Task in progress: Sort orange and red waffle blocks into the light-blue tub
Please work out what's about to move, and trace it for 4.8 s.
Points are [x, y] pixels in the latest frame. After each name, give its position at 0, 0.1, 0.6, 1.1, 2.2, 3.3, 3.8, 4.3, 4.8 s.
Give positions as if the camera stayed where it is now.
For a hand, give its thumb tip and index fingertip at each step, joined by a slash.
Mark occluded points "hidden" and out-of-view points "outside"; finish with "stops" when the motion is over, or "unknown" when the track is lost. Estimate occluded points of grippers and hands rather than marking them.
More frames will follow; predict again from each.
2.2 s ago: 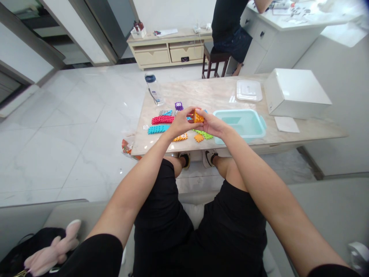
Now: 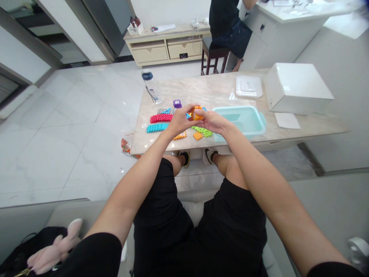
stack of orange waffle blocks: [197, 113] [198, 113] [196, 107] [192, 113] [194, 116] [224, 105] [219, 119] stops
left hand: [204, 123]/[201, 107] [204, 123]/[201, 103] [187, 100]/[194, 115] [193, 108]/[196, 114] unknown
right hand: [192, 111]/[194, 113] [194, 108]/[196, 111] [189, 115]/[194, 108] [188, 122]/[190, 108] [191, 124]/[193, 113] [225, 107]/[225, 109] [218, 118]/[221, 117] [215, 120]/[219, 122] [218, 133]/[222, 128]

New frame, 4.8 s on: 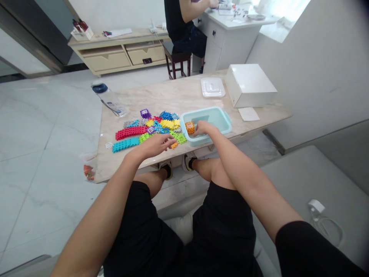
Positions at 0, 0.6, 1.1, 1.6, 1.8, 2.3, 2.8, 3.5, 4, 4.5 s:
left hand: [178, 141]/[176, 146] [178, 142]/[175, 146] [178, 143]/[175, 146] [176, 143]/[175, 144] [173, 136]/[172, 138] [148, 132]/[150, 133] [137, 160]/[135, 152] [138, 162]/[134, 157] [148, 163]/[141, 158] [141, 146]/[139, 141]

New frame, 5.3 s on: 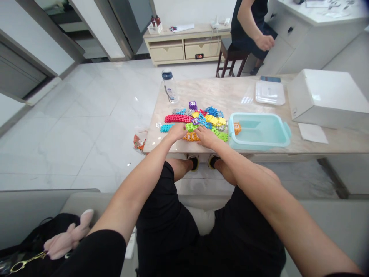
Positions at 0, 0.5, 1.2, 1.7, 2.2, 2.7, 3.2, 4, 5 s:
stack of orange waffle blocks: [191, 137] [191, 137] [189, 137] [191, 138] [192, 130] [206, 125] [211, 127] [215, 129] [215, 124]
right hand: [199, 141]/[195, 134] [197, 143]/[191, 133] [192, 145]/[186, 135] [192, 144]/[188, 137] [187, 135]/[192, 133] [201, 122]/[202, 123] [210, 122]/[206, 127] [211, 125]/[208, 128] [216, 121]/[210, 126]

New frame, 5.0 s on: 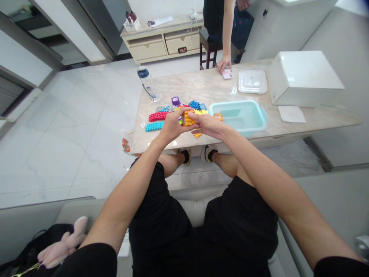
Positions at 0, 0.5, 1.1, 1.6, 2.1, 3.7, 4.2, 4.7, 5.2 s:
stack of orange waffle blocks: [189, 118] [193, 119] [191, 117] [180, 120] [183, 134] [221, 121] [219, 114] [216, 112] [216, 112]
left hand: [200, 127]/[195, 112] [200, 129]/[196, 111] [199, 124]/[195, 110] [179, 126]/[176, 111] [168, 165]/[169, 156] [170, 168]/[166, 154] unknown
right hand: [188, 115]/[186, 121] [187, 117]/[189, 124] [188, 114]/[186, 120] [174, 120]/[178, 123] [177, 134]/[178, 135] [217, 128]/[221, 114] [216, 119]/[212, 113] [212, 111]/[216, 105] [193, 161]/[189, 155]

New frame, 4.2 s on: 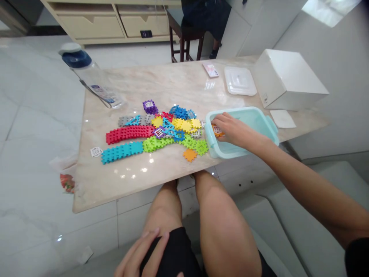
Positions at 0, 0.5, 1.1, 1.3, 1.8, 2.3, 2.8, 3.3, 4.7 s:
right hand: [216, 135]/[210, 128] [214, 128]/[217, 119] [214, 241]/[202, 224] outside/[233, 254] outside/[249, 257] outside/[257, 262] [233, 264]/[237, 235] [237, 261]/[240, 234] [240, 265]/[241, 233]

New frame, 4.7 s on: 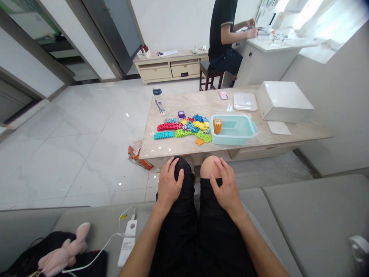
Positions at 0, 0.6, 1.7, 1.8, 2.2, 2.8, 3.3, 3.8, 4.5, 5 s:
left hand: [181, 169]/[179, 159] [181, 169]/[179, 158] [181, 169]/[179, 158] [181, 169]/[179, 158] [181, 169]/[179, 158] [180, 171]/[179, 160] [157, 137]/[159, 136] [166, 125]/[156, 127] [174, 127]/[166, 127] [176, 123]/[172, 125]

